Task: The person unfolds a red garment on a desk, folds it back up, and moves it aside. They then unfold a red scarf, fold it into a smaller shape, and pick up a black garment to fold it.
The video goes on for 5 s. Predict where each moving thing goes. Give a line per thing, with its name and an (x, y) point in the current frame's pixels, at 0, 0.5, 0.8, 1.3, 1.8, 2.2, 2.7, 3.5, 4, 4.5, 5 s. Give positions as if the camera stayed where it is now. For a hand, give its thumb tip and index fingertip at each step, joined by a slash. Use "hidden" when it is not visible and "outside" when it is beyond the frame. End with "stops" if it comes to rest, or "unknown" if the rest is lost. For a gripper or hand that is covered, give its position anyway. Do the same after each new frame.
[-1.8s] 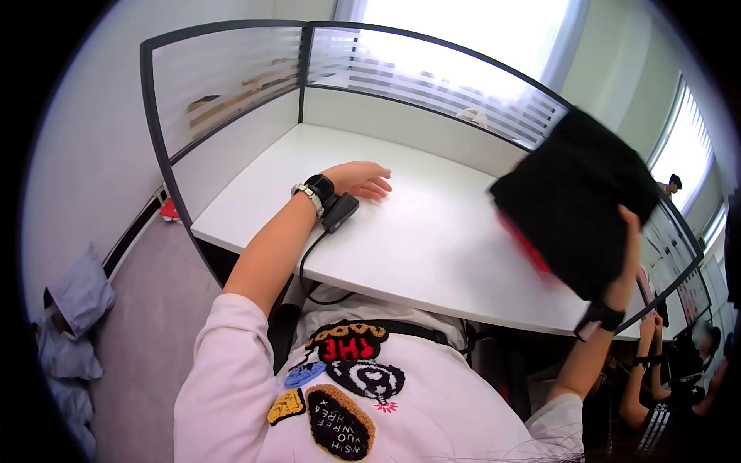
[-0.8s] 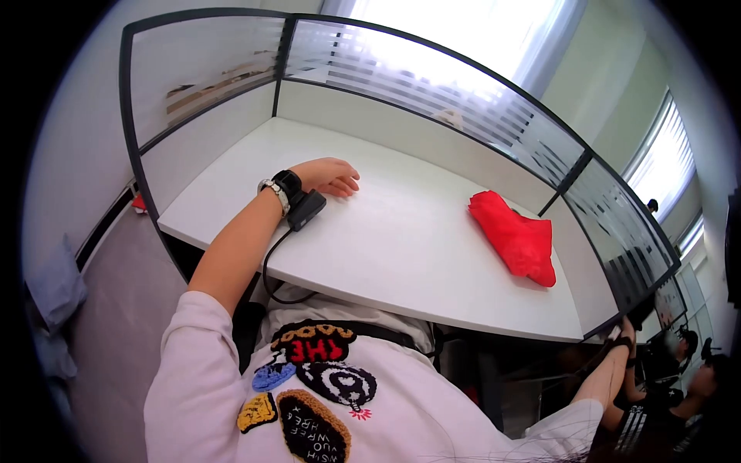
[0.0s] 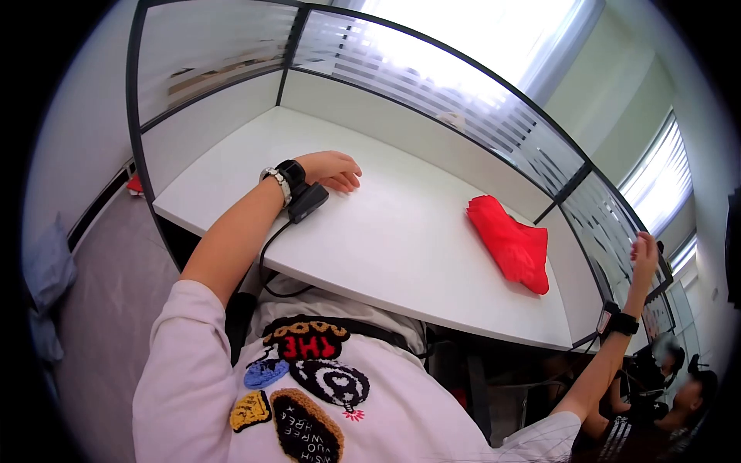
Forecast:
red patterned scarf: (511, 243) (495, 230) (457, 198) (405, 186) (411, 195) (402, 204) (427, 147) (405, 194) (408, 195) (454, 210) (461, 211)
left hand: (360, 166)/(358, 175) (358, 167)/(359, 176) (362, 165)/(361, 173) (366, 142)/(367, 149) (361, 160)/(362, 164) (375, 146)/(381, 165) (350, 112)/(358, 116) (333, 163)/(338, 152) (341, 159)/(342, 152) (369, 177)/(391, 176) (346, 169)/(355, 156)
right hand: (638, 240)/(635, 236) (513, 250)/(518, 247) (469, 207)/(472, 193) (418, 195)/(407, 176) (455, 194)/(457, 204) (453, 180)/(442, 185) (501, 174)/(491, 169) (471, 221)/(475, 228) (471, 218)/(476, 224) (372, 227)/(391, 182) (425, 178)/(424, 177)

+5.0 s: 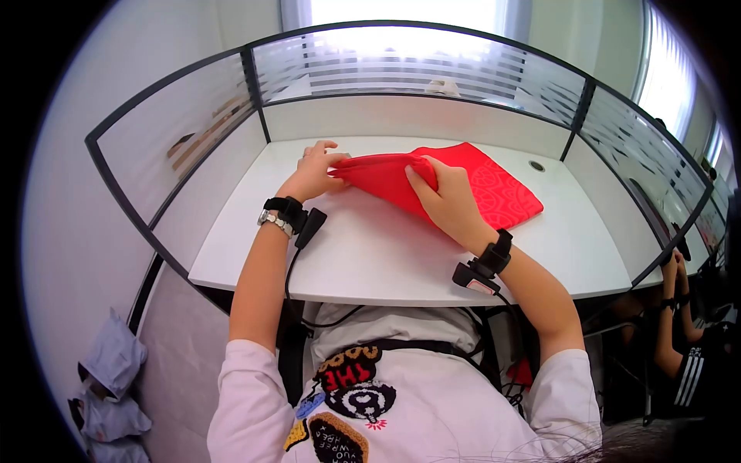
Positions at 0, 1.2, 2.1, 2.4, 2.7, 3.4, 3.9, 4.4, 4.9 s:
red patterned scarf: (463, 185) (427, 256) (429, 229) stops
left hand: (345, 182)/(350, 165) (340, 229)/(355, 193) (370, 178)/(371, 182) stops
right hand: (411, 168)/(413, 166) (554, 250)/(551, 225) (481, 187)/(477, 191) stops

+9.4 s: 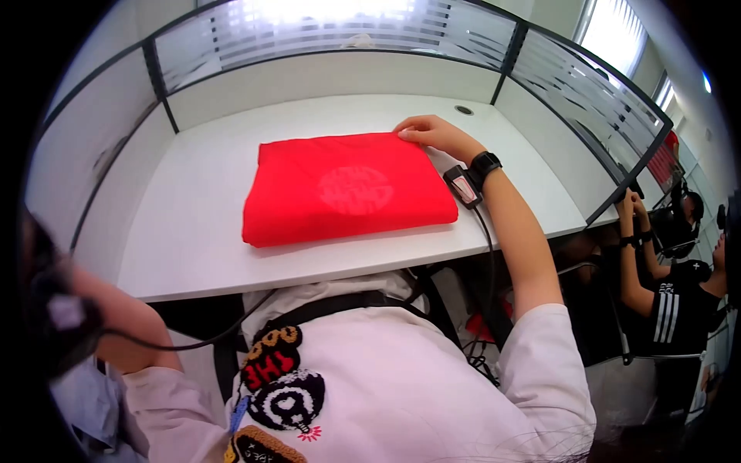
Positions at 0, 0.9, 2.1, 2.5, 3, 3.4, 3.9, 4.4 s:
red patterned scarf: hidden (349, 185) (349, 185) (349, 185) (343, 189) (340, 223) stops

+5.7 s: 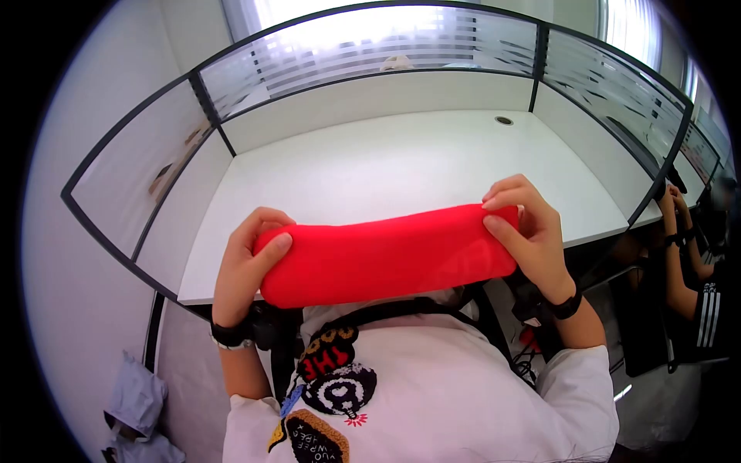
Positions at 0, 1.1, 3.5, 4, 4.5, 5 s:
red patterned scarf: (388, 255) (376, 234) hidden (731, 245) (655, 161) (655, 161)
left hand: (290, 233)/(292, 224) (312, 211)/(317, 220) (238, 336)/(245, 323) (257, 342)/(262, 325) (266, 346)/(271, 327) (129, 213)/(138, 219)
right hand: (485, 218)/(486, 203) (433, 197)/(429, 192) unknown

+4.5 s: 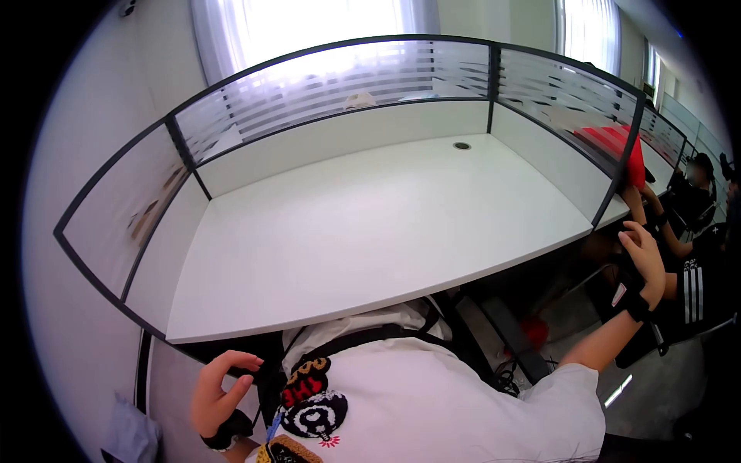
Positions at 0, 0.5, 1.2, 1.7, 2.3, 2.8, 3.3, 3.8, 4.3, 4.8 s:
left hand: (250, 375)/(254, 358) (122, 258)/(131, 264) (246, 172)/(252, 172) (266, 189)/(271, 192) (267, 189)/(272, 192) (281, 195)/(284, 199) stops
right hand: (622, 232)/(624, 220) (700, 257)/(697, 251) (408, 108)/(403, 113) (403, 154)/(403, 162) (409, 149)/(403, 155) (388, 170)/(389, 174) stops

